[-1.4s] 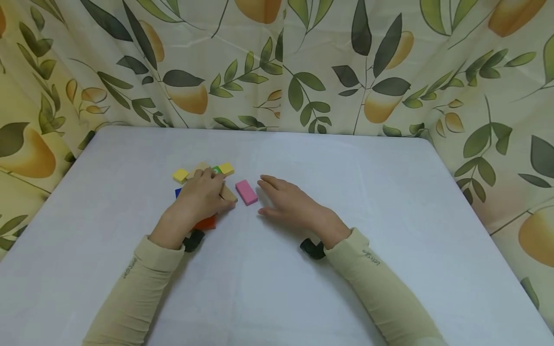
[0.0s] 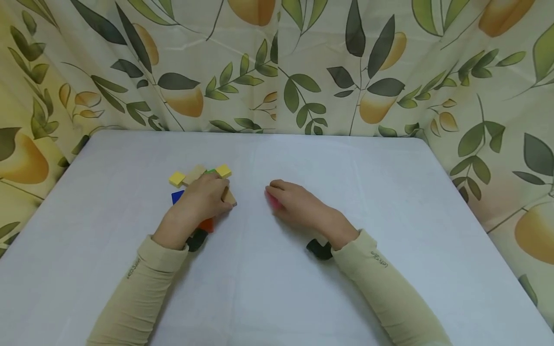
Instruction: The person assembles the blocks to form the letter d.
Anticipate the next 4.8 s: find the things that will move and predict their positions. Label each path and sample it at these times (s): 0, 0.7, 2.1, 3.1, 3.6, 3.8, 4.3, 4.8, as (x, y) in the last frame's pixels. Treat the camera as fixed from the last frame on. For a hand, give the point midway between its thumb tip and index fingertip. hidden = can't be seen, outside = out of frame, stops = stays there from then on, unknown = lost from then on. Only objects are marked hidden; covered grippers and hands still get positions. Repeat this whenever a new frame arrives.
bright pink rectangular block: (274, 201) (301, 209) (304, 219) stops
plain wooden rectangular block: (229, 196) (247, 194) (293, 190) (296, 193) (301, 193) stops
left hand: (239, 200) (258, 195) (301, 195) (300, 197) (312, 204) (314, 205) (315, 205) (308, 193)
right hand: (280, 200) (306, 209) (315, 220) stops

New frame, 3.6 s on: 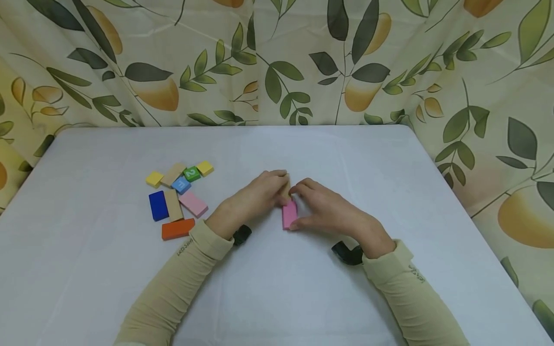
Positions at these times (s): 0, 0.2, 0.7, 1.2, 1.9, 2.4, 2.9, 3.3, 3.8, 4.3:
plain wooden rectangular block: (173, 174) (173, 174) (173, 174) (173, 174) (173, 174) (173, 174) (174, 174) (176, 174) (175, 175) (186, 167)
left hand: (297, 199) (300, 200) (300, 200) (293, 187) (287, 179) (248, 171) (208, 167) (191, 171) (187, 173) (201, 168)

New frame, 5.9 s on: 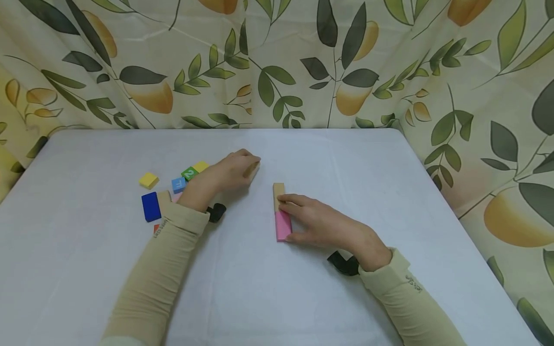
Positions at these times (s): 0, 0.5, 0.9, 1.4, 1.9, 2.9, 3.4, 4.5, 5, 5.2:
plain wooden rectangular block: (252, 169) (261, 173) (268, 172) (277, 173) stops
light pink rectangular block: (176, 198) (176, 198) (176, 198) (176, 198) (176, 198) (176, 198) (176, 198) (210, 200) (226, 192) (230, 191)
left hand: (264, 169) (275, 172) (279, 174) (285, 173) (286, 175) (232, 169) (213, 196) (226, 202) (241, 193) (244, 192)

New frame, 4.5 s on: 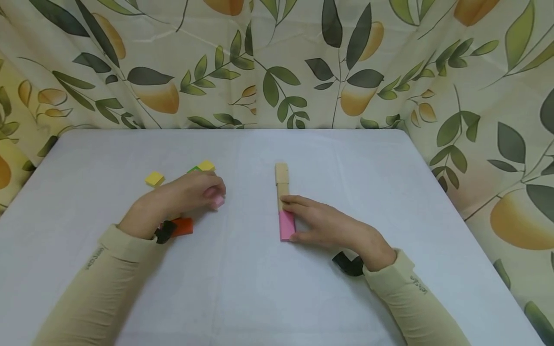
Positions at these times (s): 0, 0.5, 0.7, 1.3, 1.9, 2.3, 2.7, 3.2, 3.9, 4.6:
light pink rectangular block: (215, 198) (231, 191) (234, 190) (243, 189) (248, 192) (253, 185) (258, 178) (261, 163) (274, 156) (282, 154)
left hand: (230, 201) (246, 193) (248, 192) (257, 188) (263, 197) (267, 189) (272, 181) (275, 165) (286, 154) (294, 153)

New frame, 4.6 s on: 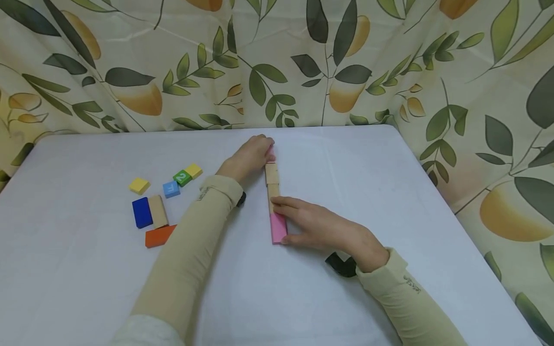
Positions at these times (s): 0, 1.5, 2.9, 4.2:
yellow square block: (194, 171) (194, 171) (192, 170) (226, 185)
left hand: (283, 152) (273, 156) (204, 169) (238, 186)

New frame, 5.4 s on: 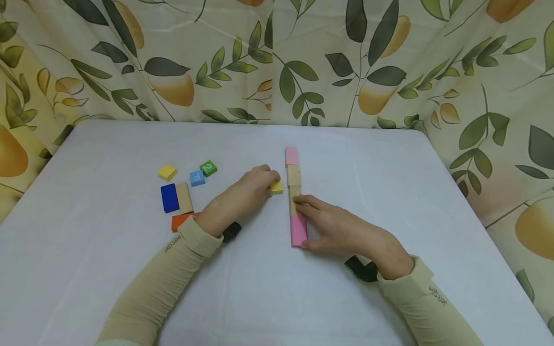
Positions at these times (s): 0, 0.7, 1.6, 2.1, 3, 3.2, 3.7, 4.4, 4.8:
green square block with number 2: (209, 168) (209, 168) (209, 168) (209, 168) (209, 168) (209, 168) (214, 168) (233, 175) (240, 177)
left hand: (284, 187) (289, 183) (289, 178) (290, 178) (236, 162) (230, 166) (224, 171) (243, 178) (250, 177)

